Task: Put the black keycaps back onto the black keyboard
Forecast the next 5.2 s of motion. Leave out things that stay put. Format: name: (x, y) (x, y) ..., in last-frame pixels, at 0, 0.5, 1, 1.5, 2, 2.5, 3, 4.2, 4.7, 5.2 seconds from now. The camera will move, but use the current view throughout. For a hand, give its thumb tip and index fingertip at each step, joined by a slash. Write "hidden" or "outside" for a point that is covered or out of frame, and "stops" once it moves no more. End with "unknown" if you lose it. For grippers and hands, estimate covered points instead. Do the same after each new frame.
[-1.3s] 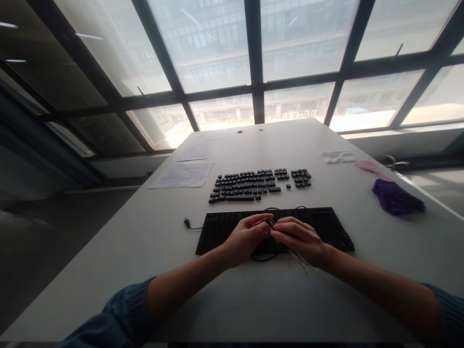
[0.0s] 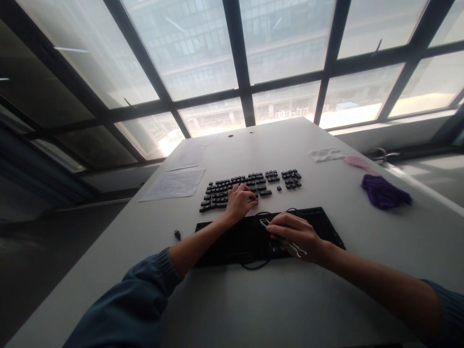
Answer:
wire keycap puller: (283, 239) (295, 212) (283, 221) (276, 227) (278, 246) (279, 240) (289, 224) (289, 258) (288, 258) (285, 260)
black keycap: hidden hidden hidden hidden hidden hidden (273, 241) (263, 233) stops
left hand: (257, 202)/(256, 199) (255, 204)/(254, 199) (261, 216)/(266, 215) (266, 233)/(273, 234) (263, 248)/(271, 247) (264, 245)/(273, 247) (277, 255)/(274, 250) (266, 235)/(271, 229) (266, 232)/(268, 229) (262, 224)/(267, 223)
right hand: (277, 236)/(266, 232) (284, 218)/(281, 217) (274, 229)/(275, 232) (270, 237)/(274, 243) (275, 253)/(274, 261) (275, 248)/(272, 253) (278, 234)/(276, 239) (283, 253)/(270, 251) (281, 254)/(269, 251) (279, 256)/(266, 256)

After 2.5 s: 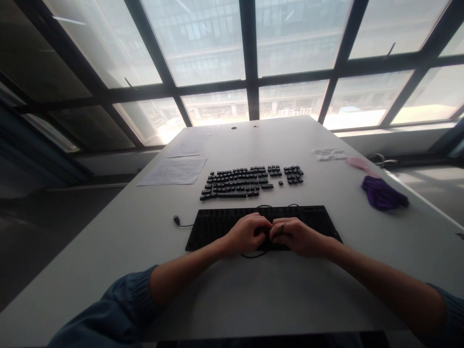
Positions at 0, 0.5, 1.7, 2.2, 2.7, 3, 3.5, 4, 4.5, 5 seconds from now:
wire keycap puller: (279, 231) (291, 216) (290, 247) (290, 247) (286, 249) (290, 251) (283, 255) (285, 253) (289, 248) (300, 236)
black keycap: hidden (276, 230) (267, 221) (267, 221) (267, 221) (269, 221) (260, 220) (260, 188) stops
left hand: (264, 235)/(272, 237) (276, 245)/(273, 240) (269, 224)/(273, 220) (269, 221)/(270, 220) (265, 214)/(269, 214) (266, 214)/(270, 218) (261, 209)/(267, 218) (263, 194)/(261, 190) (265, 194)/(264, 191) (263, 192)/(262, 187)
right hand: (275, 238)/(272, 243) (280, 225)/(277, 230) (284, 242)/(273, 239) (283, 243)/(272, 238) (280, 245)/(268, 243) (284, 245)/(273, 245) (279, 249)/(273, 250) (281, 249)/(273, 247) (284, 244)/(276, 241) (293, 230)/(283, 229)

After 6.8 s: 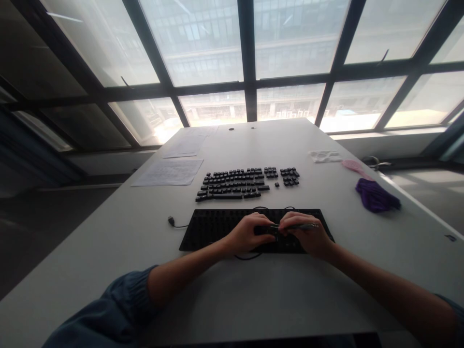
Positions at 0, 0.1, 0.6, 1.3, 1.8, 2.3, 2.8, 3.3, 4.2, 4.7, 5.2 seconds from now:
wire keycap puller: (296, 227) (297, 236) (295, 246) (284, 258) (337, 203) (351, 191) (350, 190) (294, 220) (306, 225) (311, 235) (314, 229)
black keycap: (274, 229) (274, 226) (273, 223) (264, 213) (257, 188) (262, 188) (263, 190) stops
left hand: (278, 238)/(280, 231) (276, 230)/(279, 225) (273, 227)/(278, 219) (265, 215)/(263, 211) (261, 187)/(258, 186) (265, 191)/(268, 187) (266, 192)/(268, 187) (285, 228)/(292, 230) (292, 243)/(294, 235) (288, 225)/(289, 221) (283, 225)/(286, 222)
right hand: (286, 229)/(281, 231) (287, 235)/(279, 233) (286, 241)/(277, 237) (284, 255)/(273, 254) (318, 201)/(314, 194) (332, 188)/(329, 181) (328, 192)/(321, 189) (289, 227)/(292, 236) (295, 228)/(290, 232) (299, 234)/(294, 233) (301, 228)/(295, 228)

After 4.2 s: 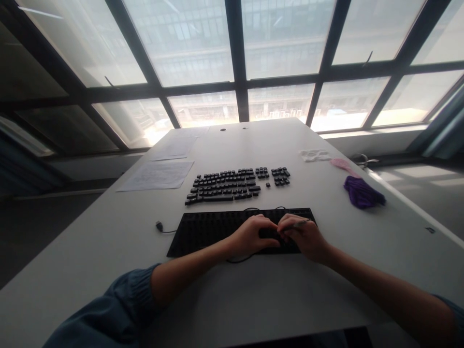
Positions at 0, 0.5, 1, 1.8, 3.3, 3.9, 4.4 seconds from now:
wire keycap puller: (294, 226) (300, 236) (302, 230) (328, 198) (321, 198) (292, 224) (289, 228)
black keycap: hidden (276, 227) (274, 227) hidden (266, 192) stops
left hand: (282, 245)/(284, 237) (277, 227)/(279, 222) (272, 227)/(276, 224) (268, 223)/(270, 220) (253, 186)/(257, 186) (274, 237)/(280, 239) (274, 236)/(280, 238)
right hand: (284, 229)/(279, 234) (288, 236)/(282, 235) (290, 229)/(283, 230) (315, 199)/(309, 197) (312, 200)/(304, 201) (286, 232)/(286, 240) (285, 236)/(284, 242)

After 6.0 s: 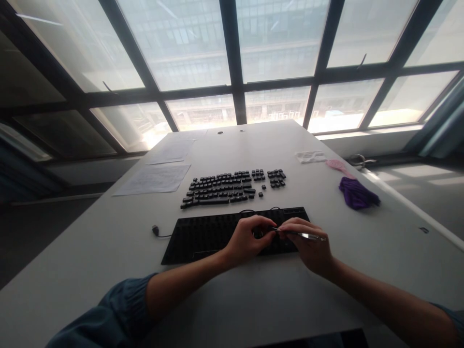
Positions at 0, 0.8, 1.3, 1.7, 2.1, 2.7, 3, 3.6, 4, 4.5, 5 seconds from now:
wire keycap puller: (299, 235) (290, 257) (293, 262) (292, 261) (295, 254) (302, 247) (313, 206) (292, 230) (294, 232) (308, 243) (299, 256)
black keycap: (274, 230) (273, 228) (274, 229) (262, 214) (257, 209) (265, 191) stops
left hand: (276, 234)/(277, 227) (278, 232)/(276, 227) (276, 236)/(274, 227) (267, 216)/(268, 215) (263, 210)/(262, 208) (269, 194)/(267, 192) (270, 191)/(268, 189) (277, 225)/(282, 227) (289, 253)/(289, 246) (285, 234)/(286, 229) (286, 231)/(287, 224)
right hand: (287, 234)/(280, 232) (291, 251)/(277, 244) (291, 256)/(277, 251) (293, 255)/(279, 250) (293, 248)/(280, 244) (298, 240)/(287, 234) (302, 216)/(296, 215) (288, 236)/(286, 241) (291, 235)/(288, 241) (297, 240)/(289, 238) (301, 249)/(286, 245)

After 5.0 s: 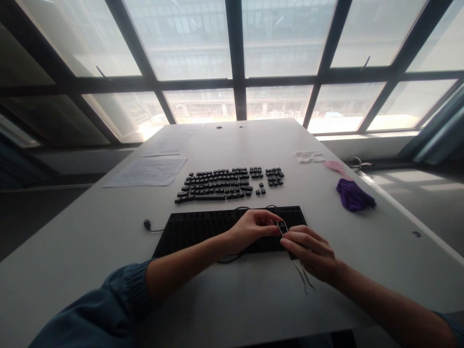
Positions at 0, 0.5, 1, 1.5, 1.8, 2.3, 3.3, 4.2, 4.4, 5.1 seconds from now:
wire keycap puller: (294, 256) (296, 250) (308, 231) (321, 212) (322, 208) (324, 207) (322, 201) (310, 209) (314, 207) (326, 200)
black keycap: (282, 227) (271, 278) (254, 309) (256, 194) (264, 185) (268, 185) (271, 190) (271, 190) hidden hidden
black keycap: hidden hidden hidden hidden hidden hidden hidden (298, 209) (282, 183) hidden
left hand: (282, 231)/(283, 223) (279, 225)/(285, 222) (255, 339)/(267, 320) (257, 197)/(258, 192) (266, 188)/(266, 182) (270, 187)/(270, 186) (298, 249)/(295, 236) (294, 215)/(296, 211) (284, 186)/(285, 183) (288, 194)/(287, 194)
right hand: (296, 249)/(282, 245) (294, 241)/(283, 237) (297, 228)/(291, 223) (308, 210)/(303, 205) (310, 207)/(305, 202) (311, 206)/(306, 202) (313, 206)/(307, 211) (305, 206)/(300, 213) (310, 204)/(304, 210) (320, 198)/(316, 205)

